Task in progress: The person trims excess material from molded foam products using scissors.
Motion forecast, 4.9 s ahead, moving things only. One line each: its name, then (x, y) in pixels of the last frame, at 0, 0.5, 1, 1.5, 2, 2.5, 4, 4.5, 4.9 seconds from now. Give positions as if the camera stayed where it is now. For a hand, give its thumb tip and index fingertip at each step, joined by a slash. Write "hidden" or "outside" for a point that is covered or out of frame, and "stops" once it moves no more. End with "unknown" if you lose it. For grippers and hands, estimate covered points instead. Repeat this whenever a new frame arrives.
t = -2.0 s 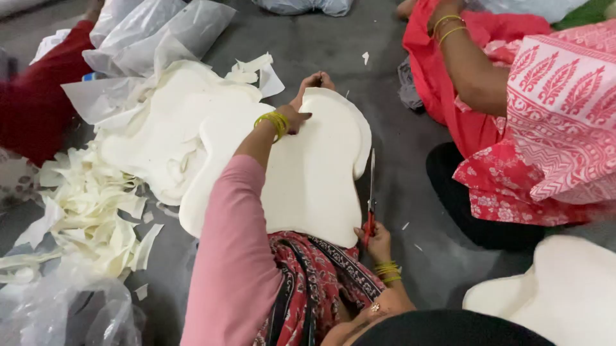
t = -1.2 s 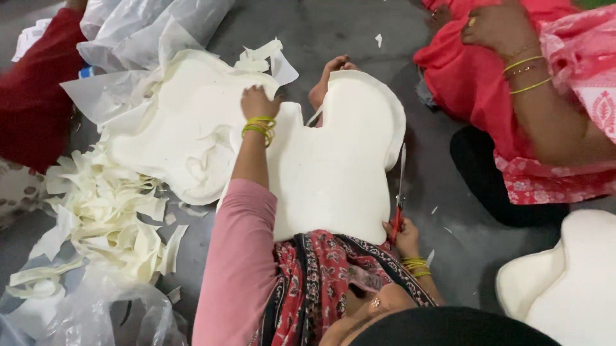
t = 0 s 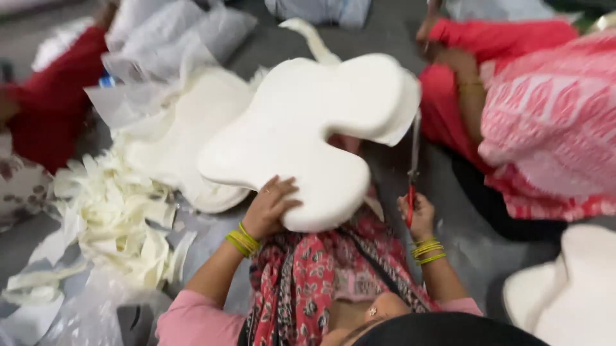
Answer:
white molded foam seat cushion: (303, 139) (290, 155) (282, 112) (266, 43) (316, 139) (332, 154) (353, 157) (342, 158) (350, 161)
red-handled scissors: (413, 175) (411, 220) (383, 169) (362, 88) (353, 149) (420, 198) (450, 235) (436, 253) (433, 250)
left hand: (283, 205)/(298, 199) (286, 225)/(304, 193) (251, 118)/(242, 88) (243, 107)/(213, 91) (313, 198)/(321, 192) (384, 230)/(358, 190) (397, 229)/(382, 189) (299, 122)/(291, 112) (310, 128)/(310, 140)
right hand: (400, 198)/(404, 200) (401, 247)/(405, 248) (374, 198)/(379, 198) (352, 132)/(361, 121) (347, 180)/(354, 179) (414, 230)/(427, 217) (443, 261)/(461, 260) (421, 274)/(423, 271) (419, 273)/(424, 274)

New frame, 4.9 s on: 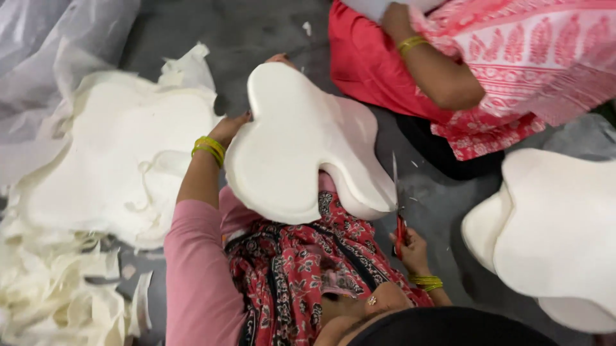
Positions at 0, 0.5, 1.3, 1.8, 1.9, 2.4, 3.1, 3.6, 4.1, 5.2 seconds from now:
white molded foam seat cushion: (303, 144) (314, 151) (227, 86) (250, 100) (259, 105) (245, 107) (265, 101) (257, 99) (250, 101) (249, 97)
red-handled scissors: (399, 210) (393, 211) (389, 184) (379, 184) (379, 186) (360, 160) (371, 178) (378, 179) (342, 84) (342, 76)
left hand: (249, 113)/(252, 127) (266, 98)/(270, 111) (230, 138)/(222, 134) (248, 146)/(247, 144) (253, 152)/(256, 149) (242, 154)/(246, 148) (310, 125)/(301, 98) (317, 123)/(303, 99) (320, 121)/(302, 98) (321, 121)/(308, 83)
right hand: (392, 235)/(395, 234) (382, 232)/(390, 226) (374, 209)/(383, 212) (362, 212)/(372, 210) (360, 210)/(371, 207) (360, 185)/(369, 180) (358, 199)/(366, 201) (363, 201)/(368, 201) (337, 108)/(352, 108) (330, 100)/(341, 103)

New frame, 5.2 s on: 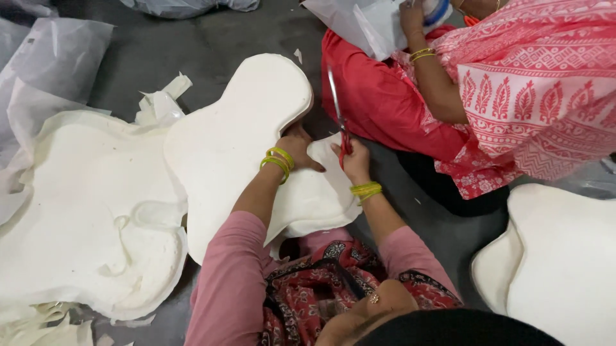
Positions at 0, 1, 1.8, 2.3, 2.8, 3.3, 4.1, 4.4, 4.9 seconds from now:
white molded foam seat cushion: (245, 154) (285, 85) (194, 147) (194, 172) (207, 179) (209, 184) (205, 199) (206, 193) (204, 173)
red-handled scissors: (342, 123) (416, 209) (420, 226) (425, 233) (416, 236) (411, 238) (402, 251) (396, 247) (431, 219)
left hand: (322, 173)/(306, 132) (267, 62)/(254, 29) (164, 154)/(133, 130) (185, 191)/(147, 155) (203, 197)/(173, 161) (196, 200)/(166, 166) (189, 220)/(155, 174) (192, 207)/(162, 175) (195, 169)/(164, 131)
right hand: (330, 147)/(342, 150) (398, 237)/(404, 233) (411, 261)/(433, 248) (433, 265)/(460, 248) (424, 263)/(451, 252) (423, 260)/(445, 258) (416, 273)/(437, 264) (410, 267)/(432, 263) (419, 247)/(433, 242)

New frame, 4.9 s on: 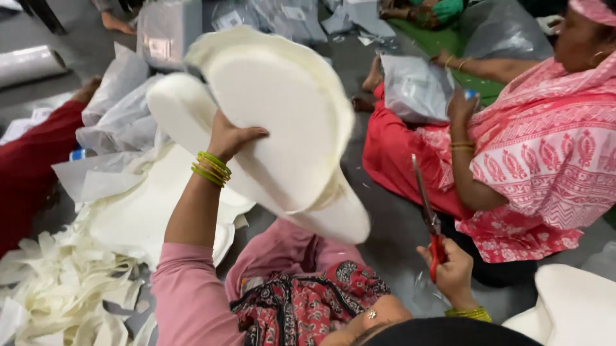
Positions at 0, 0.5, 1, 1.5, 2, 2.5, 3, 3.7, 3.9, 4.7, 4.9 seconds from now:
white molded foam seat cushion: (265, 135) (249, 157) (270, 161) (271, 165) (284, 169) (301, 169) (310, 168) (316, 173) (313, 173) (315, 172) (305, 165)
red-handled scissors: (432, 223) (440, 233) (433, 232) (432, 238) (443, 244) (466, 259) (491, 273) (490, 278) (487, 279) (505, 263) (479, 258)
left hand: (261, 127)/(250, 104) (323, 195)/(303, 156) (329, 213)/(323, 167) (331, 220)/(327, 164) (341, 233)/(349, 157) (353, 244)/(356, 202) (359, 253)/(366, 220) (362, 255)/(369, 231) (361, 255)/(370, 232) (358, 254)/(367, 226) (349, 244)/(353, 208)
right hand: (420, 249)/(433, 245) (431, 268)/(452, 238) (422, 261)/(449, 241) (424, 265)/(448, 253) (437, 274)/(461, 266) (463, 289)/(488, 281) (499, 305)/(526, 300) (508, 321)/(526, 298) (514, 320)/(530, 301) (499, 311)/(511, 295) (471, 298)/(482, 279)

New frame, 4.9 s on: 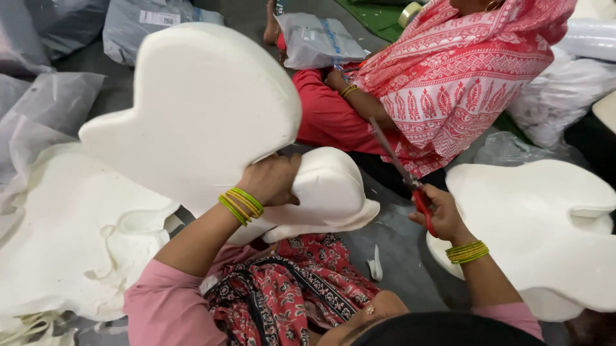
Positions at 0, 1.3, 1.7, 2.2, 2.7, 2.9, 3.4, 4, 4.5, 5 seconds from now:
white molded foam seat cushion: (226, 135) (167, 147) (249, 134) (251, 168) (243, 175) (247, 172) (254, 155) (261, 149) (261, 148) (267, 148)
red-handled scissors: (409, 181) (390, 136) (389, 129) (310, 170) (294, 182) (299, 178) (351, 189) (347, 222) (349, 224) (357, 225)
left hand: (295, 203)/(290, 167) (194, 140)/(172, 110) (247, 130)/(255, 81) (233, 207)/(243, 182) (195, 222)/(200, 209) (215, 203)/(220, 190) (257, 200)/(242, 151) (285, 184)/(265, 148) (294, 200)/(242, 143) (310, 204)/(255, 151)
right hand: (409, 216)/(415, 198) (370, 168)/(384, 165) (373, 160)/(377, 160) (309, 196)/(316, 193) (293, 209)/(301, 205) (297, 205)/(304, 201) (352, 218)/(356, 207) (345, 253)/(360, 229) (346, 249)/(361, 240) (355, 251)/(370, 238)

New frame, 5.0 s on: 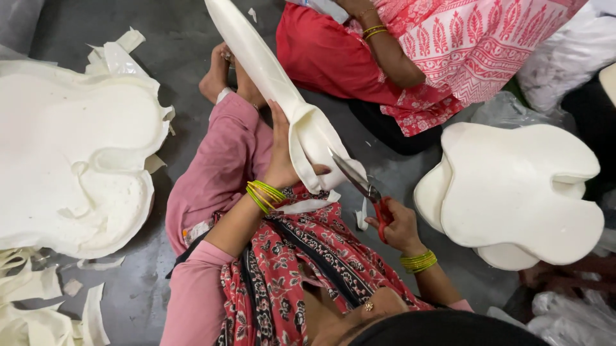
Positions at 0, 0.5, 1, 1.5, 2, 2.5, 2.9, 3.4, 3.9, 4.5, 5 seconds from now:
white molded foam seat cushion: (284, 101) (292, 100) (295, 100) (301, 113) (300, 112) (299, 111) (298, 115) (261, 131) (238, 127) (237, 127) (266, 99)
red-handled scissors: (370, 192) (373, 187) (374, 184) (372, 181) (374, 180) (375, 175) (381, 174) (379, 188) (403, 184) (340, 157) (356, 168)
left hand: (329, 172)/(270, 103) (336, 180)/(280, 110) (339, 186)/(287, 114) (342, 192)/(292, 121) (347, 193)/(297, 125) (347, 195)/(298, 128) (344, 194)/(300, 129) (253, 163)/(222, 153) (207, 172)/(208, 177) (247, 188)/(225, 162) (313, 163)/(268, 121)
right hand: (366, 219)/(382, 207) (373, 216)/(389, 213) (373, 213)/(393, 210) (370, 209)/(390, 204) (371, 206)/(389, 199) (373, 197)/(391, 193) (372, 197)/(383, 192) (387, 207)/(394, 202) (411, 206)/(419, 199) (347, 189)/(354, 177) (360, 197)/(375, 177)

